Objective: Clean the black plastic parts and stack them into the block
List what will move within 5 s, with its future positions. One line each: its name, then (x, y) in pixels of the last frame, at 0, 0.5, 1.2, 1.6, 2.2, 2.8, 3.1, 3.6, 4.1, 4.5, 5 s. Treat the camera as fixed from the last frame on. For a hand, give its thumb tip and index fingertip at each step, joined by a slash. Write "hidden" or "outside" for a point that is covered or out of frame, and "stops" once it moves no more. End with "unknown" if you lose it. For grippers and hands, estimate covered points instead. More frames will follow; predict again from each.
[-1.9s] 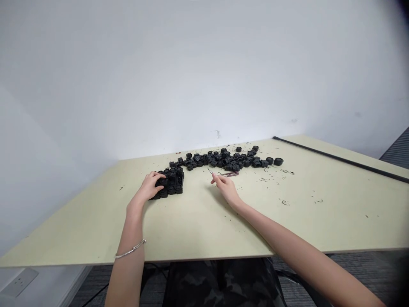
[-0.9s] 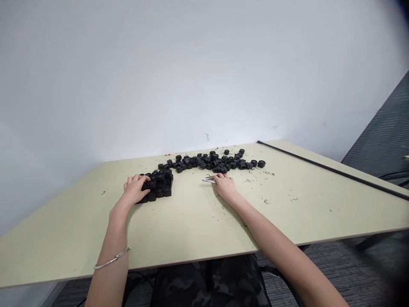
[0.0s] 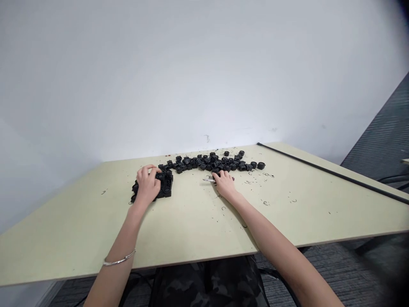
slim metal craft knife: (212, 181) (209, 181) (209, 177) (201, 183) (200, 183) (200, 183) (199, 182) (215, 173) (214, 174) stops
black plastic part: (217, 175) (193, 182) (192, 183) (190, 180) (190, 181) (169, 176) (151, 176) (159, 183) (154, 182) hidden hidden
black plastic part: hidden hidden hidden hidden hidden hidden hidden hidden hidden (219, 173) (204, 174)
left hand: (155, 181)/(161, 174) (202, 183)/(198, 173) (196, 187)/(194, 178) (194, 184)/(192, 175) (192, 185)/(193, 176) (167, 180)/(172, 170) (156, 176)/(156, 171) (158, 186)/(165, 177) (153, 188)/(158, 179) (150, 188)/(152, 178) (179, 181)/(180, 171)
right hand: (220, 180)/(213, 174) (200, 183)/(195, 175) (209, 170)/(198, 175) (198, 181)/(195, 184) (199, 182)/(201, 187) (198, 185)/(200, 187) (199, 183)/(202, 187) (220, 173)/(215, 166) (220, 177)/(214, 171) (219, 178)/(213, 173) (208, 173)/(201, 171)

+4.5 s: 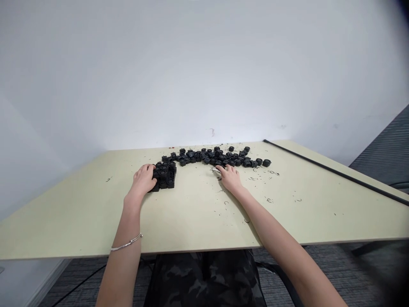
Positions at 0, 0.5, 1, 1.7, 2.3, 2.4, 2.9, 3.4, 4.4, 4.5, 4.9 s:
slim metal craft knife: (217, 171) (217, 170) (210, 172) (201, 177) (216, 165) (218, 165) (210, 169) (209, 171) (216, 166) (218, 165) (213, 171)
black plastic part: (223, 167) (209, 167) (197, 176) (193, 172) (197, 177) (197, 177) (149, 172) (136, 180) (141, 174) hidden hidden
left hand: (154, 177)/(156, 169) (184, 173)/(184, 163) (201, 182)/(194, 175) (194, 176)/(190, 166) (199, 179)/(195, 172) (200, 181)/(194, 172) (152, 176)/(153, 169) (129, 186)/(137, 177) (138, 183)/(142, 169) (140, 181)/(144, 167) (147, 177)/(151, 165)
right hand: (223, 172)/(217, 167) (213, 166)/(206, 164) (207, 172)/(204, 166) (200, 177)/(198, 183) (217, 164)/(213, 172) (219, 163)/(214, 172) (211, 168)/(208, 176) (211, 169)/(208, 177) (222, 168)/(216, 166) (225, 167)/(220, 160) (220, 173)/(214, 165)

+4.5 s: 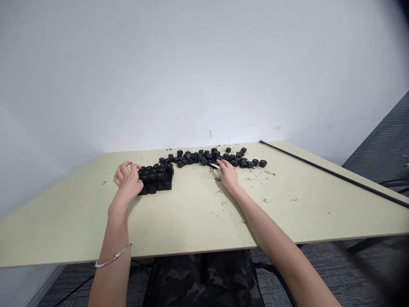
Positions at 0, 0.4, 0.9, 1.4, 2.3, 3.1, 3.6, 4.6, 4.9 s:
slim metal craft knife: (215, 166) (211, 172) (198, 187) (204, 178) (194, 177) (193, 180) (191, 184) (215, 163) (221, 166)
black plastic part: hidden (216, 167) (207, 172) (194, 179) (177, 175) (181, 177) (181, 178) (148, 174) (136, 177)
left hand: (137, 183)/(140, 169) (143, 179)/(147, 167) (155, 179)/(163, 169) (189, 190)/(193, 175) (176, 179)/(180, 172) (178, 181)/(186, 174) (177, 180)/(187, 175) (152, 174)/(155, 165) (135, 180)/(141, 173)
right hand: (222, 168)/(217, 161) (217, 174)/(211, 165) (201, 185)/(193, 180) (191, 182)/(192, 174) (197, 179)/(190, 175) (194, 180)/(192, 183) (188, 185)/(191, 188) (220, 169)/(214, 165) (227, 172)/(223, 161)

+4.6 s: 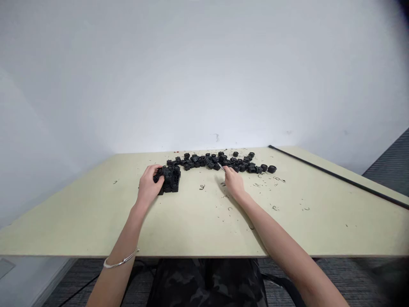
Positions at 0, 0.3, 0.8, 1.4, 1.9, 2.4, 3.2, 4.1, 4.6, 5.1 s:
slim metal craft knife: (222, 167) (228, 171) (229, 171) (229, 172) (227, 169) (218, 178) (217, 183) (206, 181) (204, 183) (215, 175)
black plastic part: (157, 176) (146, 179) (146, 187) (145, 189) (145, 187) hidden hidden hidden hidden hidden
black plastic part: hidden hidden hidden hidden (236, 167) (208, 175) (196, 180) stops
left hand: (161, 176)/(163, 167) (145, 182)/(150, 175) (147, 188)/(151, 184) (147, 191)/(150, 183) (144, 192)/(149, 181) (189, 185)/(190, 173) (201, 185)/(198, 176) (202, 185)/(198, 179) (203, 185)/(202, 178) (204, 186)/(201, 178)
right hand: (227, 173)/(221, 170) (234, 176)/(230, 166) (235, 174)/(231, 171) (235, 177)/(232, 169) (235, 175)/(230, 165) (211, 173)/(207, 171) (211, 171)/(205, 176) (203, 181)/(203, 181) (200, 183)/(202, 183) (210, 172)/(209, 179)

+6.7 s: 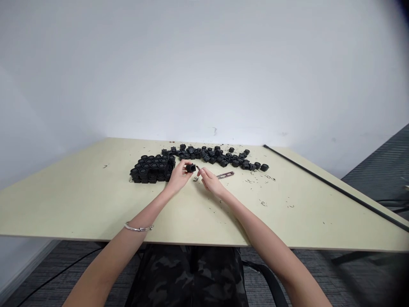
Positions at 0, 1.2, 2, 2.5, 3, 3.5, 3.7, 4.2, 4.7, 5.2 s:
slim metal craft knife: (201, 171) (201, 171) (203, 172) (201, 173) (207, 183) (208, 187) (208, 187) (213, 188) stops
left hand: (193, 172)/(191, 165) (195, 174)/(192, 170) (195, 173)/(191, 169) (195, 172)/(190, 168) (194, 172)/(191, 169) (194, 172)/(191, 173) (192, 172)/(192, 175) (191, 173)/(191, 177) (191, 174)/(192, 177) (191, 174)/(194, 179)
right hand: (201, 169)/(198, 176) (205, 174)/(198, 167) (203, 172)/(197, 166) (200, 172)/(195, 171) (198, 176)/(196, 178) (199, 178)/(195, 175) (199, 176)/(196, 176) (199, 176)/(196, 176) (200, 175)/(196, 175) (200, 176)/(196, 170)

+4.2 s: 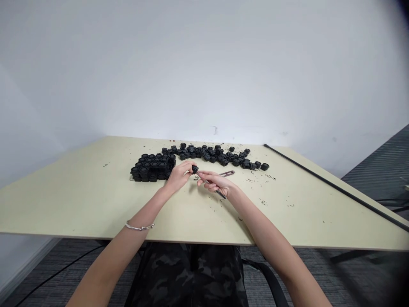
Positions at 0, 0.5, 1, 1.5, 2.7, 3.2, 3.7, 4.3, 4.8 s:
slim metal craft knife: (213, 187) (215, 185) (216, 185) (202, 177) (200, 173) (199, 169) stops
left hand: (192, 172)/(191, 176) (192, 172)/(193, 176) (191, 173)/(194, 178) (190, 173)/(193, 177) (191, 173)/(193, 176) (195, 174)/(194, 173) (197, 174)/(197, 169) (197, 171)/(193, 166) (196, 168)/(191, 165)
right hand: (200, 175)/(197, 175) (201, 174)/(196, 173) (201, 175)/(196, 169) (197, 177)/(201, 166) (200, 176)/(196, 173) (205, 175)/(198, 168) (206, 172)/(204, 173) stops

